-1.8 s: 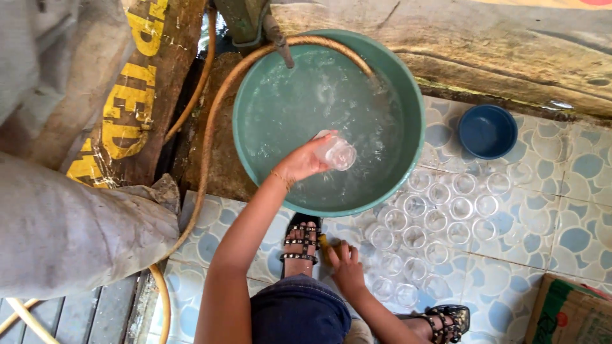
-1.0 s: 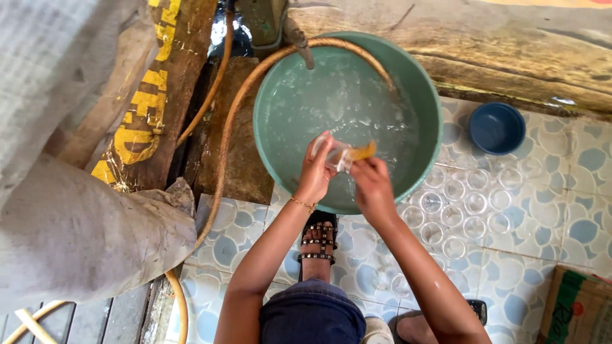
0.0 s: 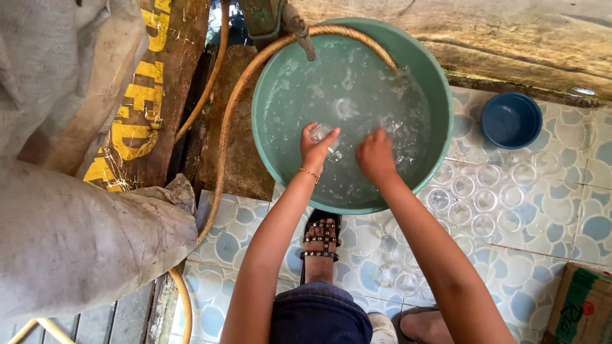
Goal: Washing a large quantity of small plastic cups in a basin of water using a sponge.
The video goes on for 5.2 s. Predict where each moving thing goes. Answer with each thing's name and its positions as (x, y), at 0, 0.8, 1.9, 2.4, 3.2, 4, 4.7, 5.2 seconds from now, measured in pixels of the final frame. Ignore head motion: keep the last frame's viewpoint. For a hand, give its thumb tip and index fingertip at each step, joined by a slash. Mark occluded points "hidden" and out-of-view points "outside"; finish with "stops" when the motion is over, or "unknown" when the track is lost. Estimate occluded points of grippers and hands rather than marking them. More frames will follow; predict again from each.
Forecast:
small clear plastic cup: (323, 140) (333, 156) (332, 148) (347, 140) (359, 139) (327, 142) (319, 134) (337, 135)
yellow sponge: (343, 166) (339, 161) (350, 164) (354, 157) (364, 160) (389, 163) (365, 136) (379, 152)
left hand: (341, 129)/(317, 124) (342, 135)/(330, 139) (346, 137)/(321, 131) (357, 134)/(336, 127) (370, 132)/(352, 127) (328, 123)/(313, 133) (339, 127)/(309, 127) (346, 130)/(326, 115)
right hand: (362, 148)/(368, 146) (346, 171)/(342, 171) (358, 149)/(354, 158) (349, 164)/(349, 176) (366, 168)/(364, 167) (386, 170)/(388, 151) (357, 158)/(352, 153) (382, 149)/(386, 144)

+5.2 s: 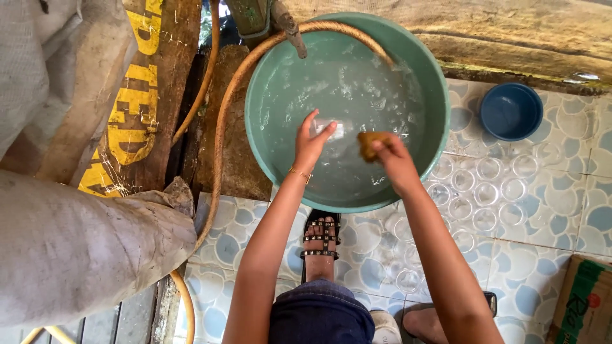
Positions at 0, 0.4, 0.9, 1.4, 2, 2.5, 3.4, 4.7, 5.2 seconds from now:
small clear plastic cup: (328, 130) (342, 150) (350, 149) (370, 164) (388, 182) (362, 174) (355, 172) (349, 159) (361, 158)
yellow sponge: (372, 144) (347, 152) (346, 151) (370, 171) (384, 193) (361, 174) (359, 177) (359, 170) (364, 162)
left hand: (336, 124)/(316, 110) (331, 124)/(331, 130) (330, 126)/(339, 129) (353, 137)/(356, 145) (401, 187)/(364, 165) (374, 178)/(354, 160) (364, 164)/(342, 146) (332, 151)/(334, 148) (341, 147)/(339, 149)
right hand: (374, 141)/(378, 136) (347, 165)/(349, 164) (339, 181)/(346, 138) (375, 192)/(371, 171) (386, 232)/(385, 213) (384, 189)/(385, 192) (380, 180)/(387, 190) (371, 170)/(368, 171) (382, 182)/(376, 177)

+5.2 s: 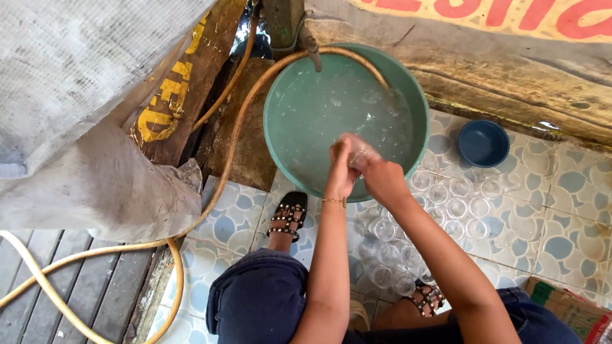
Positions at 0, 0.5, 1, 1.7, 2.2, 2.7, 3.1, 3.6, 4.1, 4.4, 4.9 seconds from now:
small clear plastic cup: (358, 152) (350, 150) (360, 154) (353, 154) (355, 159) (327, 167) (336, 150) (328, 171) (346, 159) (352, 153) (349, 152)
yellow sponge: (360, 156) (341, 147) (355, 154) (347, 160) (374, 161) (351, 164) (371, 178) (352, 158) (344, 158) (343, 148) (349, 146)
left hand: (342, 139)/(340, 143) (346, 144)/(341, 142) (346, 129)/(348, 132) (357, 147)/(348, 133) (338, 142)/(336, 143) (322, 156)/(318, 162) (327, 131)/(334, 141) (337, 155)/(317, 169) (335, 140)/(338, 150) (360, 139)/(336, 137) (344, 142)/(341, 134)
right hand: (372, 174)/(368, 169) (356, 177)/(351, 163) (352, 171)/(361, 156) (356, 176)/(350, 156) (358, 163)/(369, 166) (340, 158)/(347, 159) (364, 174)/(366, 159) (355, 156)/(361, 150) (342, 173)/(343, 166) (347, 177)/(352, 173) (366, 160)/(359, 154)

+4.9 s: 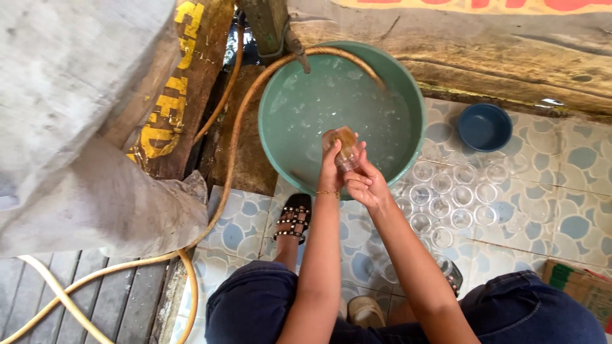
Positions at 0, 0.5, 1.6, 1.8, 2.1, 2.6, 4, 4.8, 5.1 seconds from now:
small clear plastic cup: (342, 148) (345, 154) (327, 167) (324, 163) (323, 171) (338, 143) (358, 136) (321, 159) (335, 156)
yellow sponge: (344, 141) (350, 160) (346, 225) stops
left hand: (337, 139)/(334, 131) (337, 142)/(334, 136) (325, 161)/(313, 173) (325, 158)/(313, 173) (321, 156)/(312, 170) (329, 141)/(318, 136) (319, 146)/(338, 157) (330, 146)/(310, 152) (334, 151)/(324, 144)
right hand: (361, 155)/(353, 149) (365, 157)/(355, 162) (362, 152)/(356, 153) (346, 153)/(345, 149) (353, 144)/(353, 145) (351, 128)/(341, 140) (346, 155)/(346, 141) (350, 144)/(348, 144) (351, 147)/(350, 147)

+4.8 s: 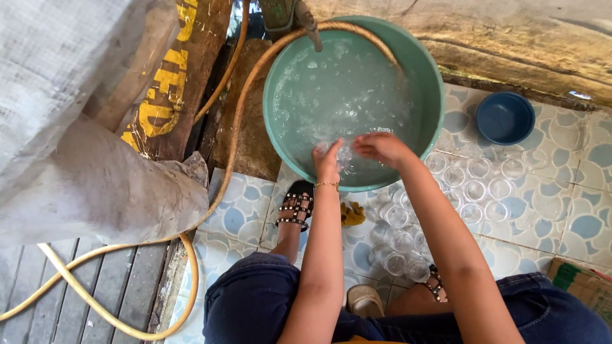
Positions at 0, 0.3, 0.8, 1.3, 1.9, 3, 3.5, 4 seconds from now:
small clear plastic cup: (330, 153) (345, 151) (344, 150) (369, 149) (355, 134) (374, 120) (408, 136) (584, 261)
left hand: (340, 140)/(320, 145) (345, 146)/(334, 138) (346, 141)/(332, 144) (361, 132)/(357, 117) (357, 134)/(345, 111) (357, 119)/(358, 95) (367, 131)/(363, 109) (362, 135)/(361, 130)
right hand: (362, 138)/(360, 139) (363, 141)/(362, 142) (374, 134)/(372, 133) (390, 140)/(372, 136) (372, 143)/(368, 139) (395, 112)/(377, 116) (416, 128)/(406, 115) outside/(589, 242)

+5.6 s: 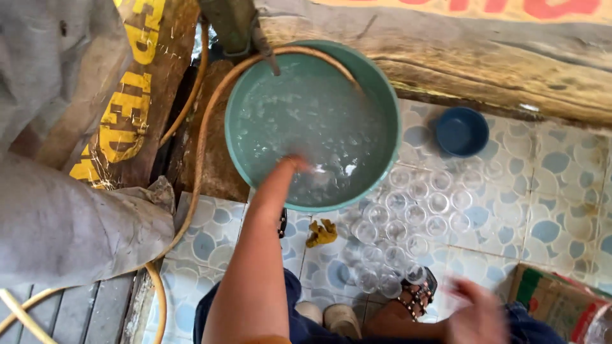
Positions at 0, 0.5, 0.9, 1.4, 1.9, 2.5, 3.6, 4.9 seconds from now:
yellow sponge: (321, 232) (294, 232) (293, 248) (320, 162) (292, 156) (279, 163) (274, 146) (278, 164)
small clear plastic cup: hidden (305, 182) (285, 169) (290, 171) (276, 158) stops
left hand: (314, 174)/(306, 164) (304, 202)/(298, 177) (296, 186)/(292, 176) (282, 152)/(286, 158) (275, 148)/(267, 152) (279, 139)/(275, 149) (281, 132)/(278, 134) (280, 129)/(268, 134)
right hand: (448, 318)/(447, 295) (297, 252)/(287, 239) (297, 254)/(295, 244) (314, 175)/(324, 158) (297, 174)/(291, 171) (299, 177)/(290, 170) (283, 181)/(283, 173) (279, 173)/(279, 175)

